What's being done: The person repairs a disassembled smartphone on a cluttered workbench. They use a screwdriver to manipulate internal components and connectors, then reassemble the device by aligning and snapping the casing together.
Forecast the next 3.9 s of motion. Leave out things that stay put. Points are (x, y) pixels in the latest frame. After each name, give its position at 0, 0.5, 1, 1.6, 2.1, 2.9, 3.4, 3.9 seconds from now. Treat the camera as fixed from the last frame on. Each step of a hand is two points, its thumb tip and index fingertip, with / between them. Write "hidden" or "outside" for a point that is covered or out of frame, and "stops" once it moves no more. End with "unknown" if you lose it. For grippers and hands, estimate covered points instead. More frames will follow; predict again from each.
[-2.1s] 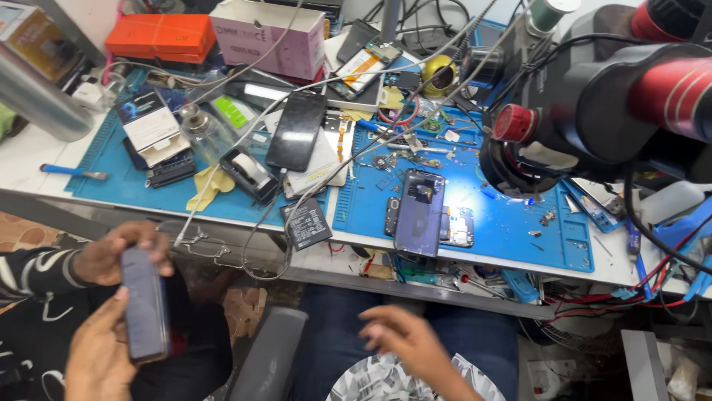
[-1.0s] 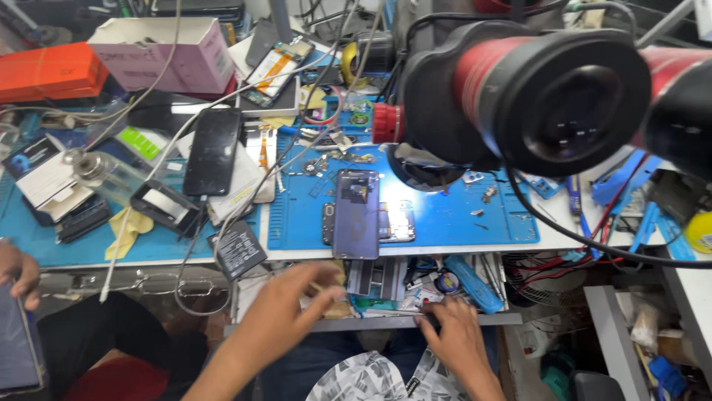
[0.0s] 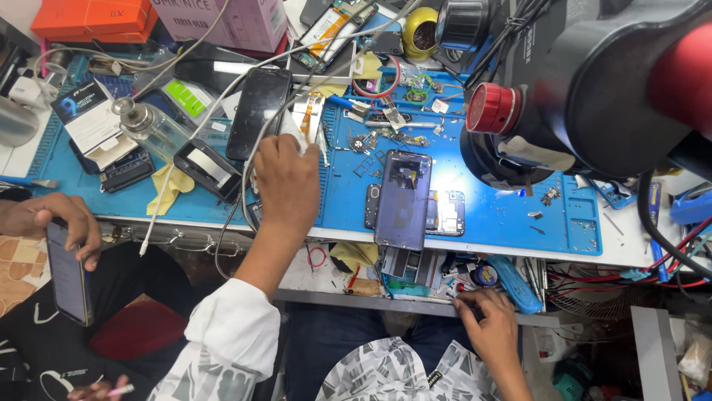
thin clear plastic strip: hidden hidden hidden hidden (324, 219) (449, 299) (452, 195) (443, 190)
left hand: (311, 158)/(313, 144) (328, 164)/(316, 156) (319, 152)/(306, 145) (320, 184)/(302, 183) (313, 236)/(304, 238) (432, 317)/(427, 300) (416, 314)/(420, 306) (414, 316)/(428, 299)
right hand: (458, 303)/(462, 298) (456, 301)/(460, 297) (455, 299)/(459, 296) (459, 302)/(461, 298) (479, 301)/(481, 298) (475, 293)/(474, 280) (456, 198)/(453, 193) (452, 194)/(449, 184)

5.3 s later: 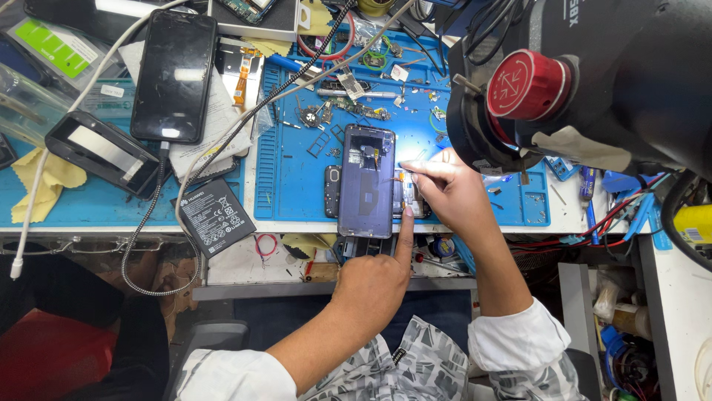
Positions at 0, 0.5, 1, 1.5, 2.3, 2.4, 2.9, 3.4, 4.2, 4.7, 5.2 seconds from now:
silver precision screwdriver with red cap: (438, 264) (438, 264) (438, 264) (438, 264) (438, 264) (438, 264) (438, 264) (438, 264) (438, 264) (547, 236) (498, 203)
left hand: (396, 271)/(402, 210) (393, 271)/(400, 210) (390, 268)/(400, 212) (393, 256)/(400, 204) (394, 241)/(398, 194) (393, 240)/(398, 194) (397, 264)/(397, 200) (396, 260)/(398, 203) (384, 257)/(390, 201) (382, 258)/(388, 200) (385, 251)/(395, 196)
right hand: (417, 178)/(405, 161) (426, 192)/(410, 171) (423, 191)/(408, 173) (422, 194)/(406, 176) (421, 195)/(405, 180) (423, 195)/(406, 181) (447, 217)/(440, 200) (455, 300)/(458, 290) (444, 282)/(443, 265) (529, 244)/(607, 222) (472, 211)/(535, 180)

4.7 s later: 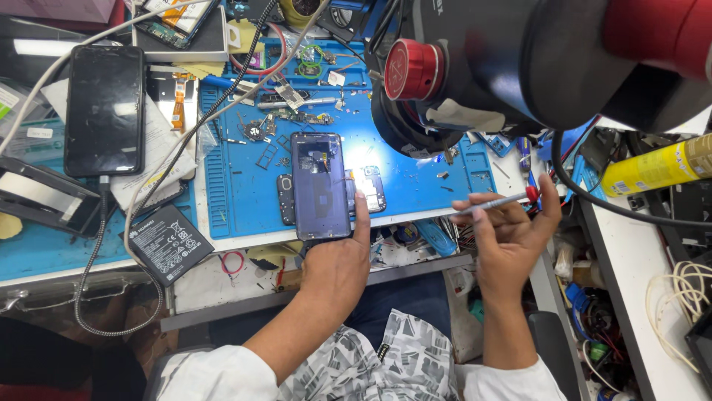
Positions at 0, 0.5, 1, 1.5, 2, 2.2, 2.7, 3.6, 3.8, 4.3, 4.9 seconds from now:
silver precision screwdriver with red cap: (496, 203) (449, 181) (387, 110) (392, 107) (413, 133) (422, 148) (446, 161) (442, 158) (441, 158) (430, 166) (415, 175)
right hand: (480, 212)/(540, 179) (426, 192)/(474, 153) (375, 114)/(377, 114) (375, 116)/(385, 104) (402, 130)/(417, 112) (416, 139)/(486, 112) (427, 160)/(506, 143) (418, 161)/(495, 151) (418, 161)/(491, 149) (409, 166)/(447, 153) (403, 178)/(429, 163)

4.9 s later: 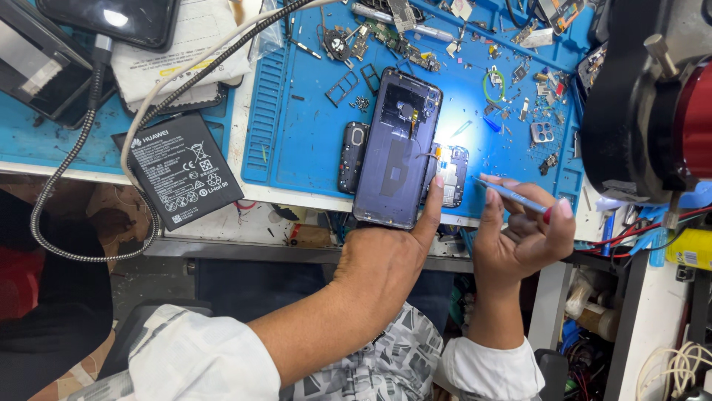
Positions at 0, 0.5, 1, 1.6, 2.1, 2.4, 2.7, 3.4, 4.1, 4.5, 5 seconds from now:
silver precision screwdriver with red cap: (514, 196) (501, 204) (499, 206) (552, 192) (546, 191) (531, 184) (527, 164) (518, 138) stops
right hand: (492, 191)/(565, 205) (480, 196)/(537, 218) (482, 193)/(527, 216) (526, 185)/(627, 207) (520, 183)/(623, 202) (510, 183)/(615, 189) (504, 163)/(582, 164) (495, 139)/(589, 116) (497, 140)/(587, 122) (497, 141)/(592, 124) (497, 140)/(595, 116)

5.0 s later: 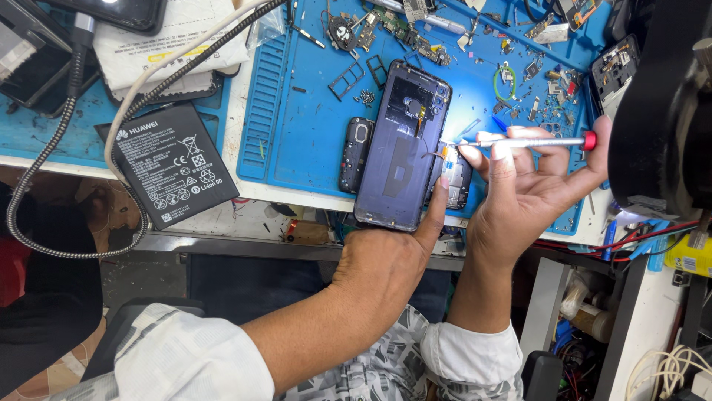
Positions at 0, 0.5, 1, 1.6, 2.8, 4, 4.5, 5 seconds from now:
silver precision screwdriver with red cap: (530, 141) (517, 147) (519, 137) (520, 136) (550, 99) (517, 196) stops
left hand: (399, 255)/(431, 179) (400, 250)/(431, 179) (399, 253)/(431, 178) (401, 258)/(431, 179) (409, 265)/(436, 189) (406, 287)/(439, 212) (407, 286)/(437, 211) (404, 292)/(437, 216)
right hand: (503, 143)/(607, 122) (485, 142)/(582, 133) (515, 149)/(586, 122) (502, 146)/(593, 116) (514, 101)/(632, 83) (496, 197)/(579, 177) (492, 197)/(575, 176) (497, 195)/(581, 179)

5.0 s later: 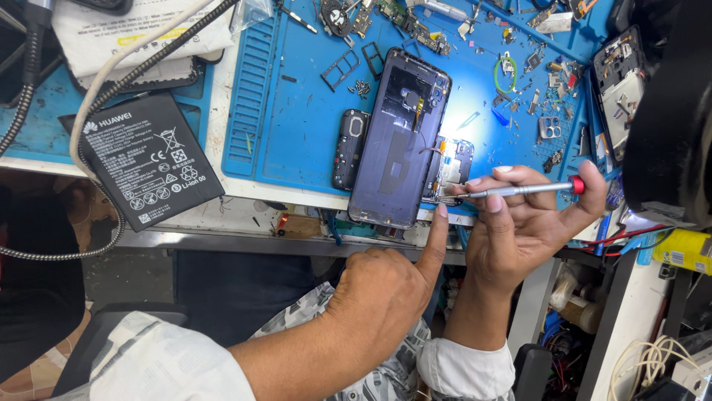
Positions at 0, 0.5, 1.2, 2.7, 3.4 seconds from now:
silver precision screwdriver with red cap: (516, 190) (518, 192) (516, 202) (501, 212) (501, 210)
right hand: (496, 189)/(581, 174) (497, 191)/(588, 171) (486, 197)/(588, 195) (457, 199)/(556, 210) (479, 206)/(559, 209)

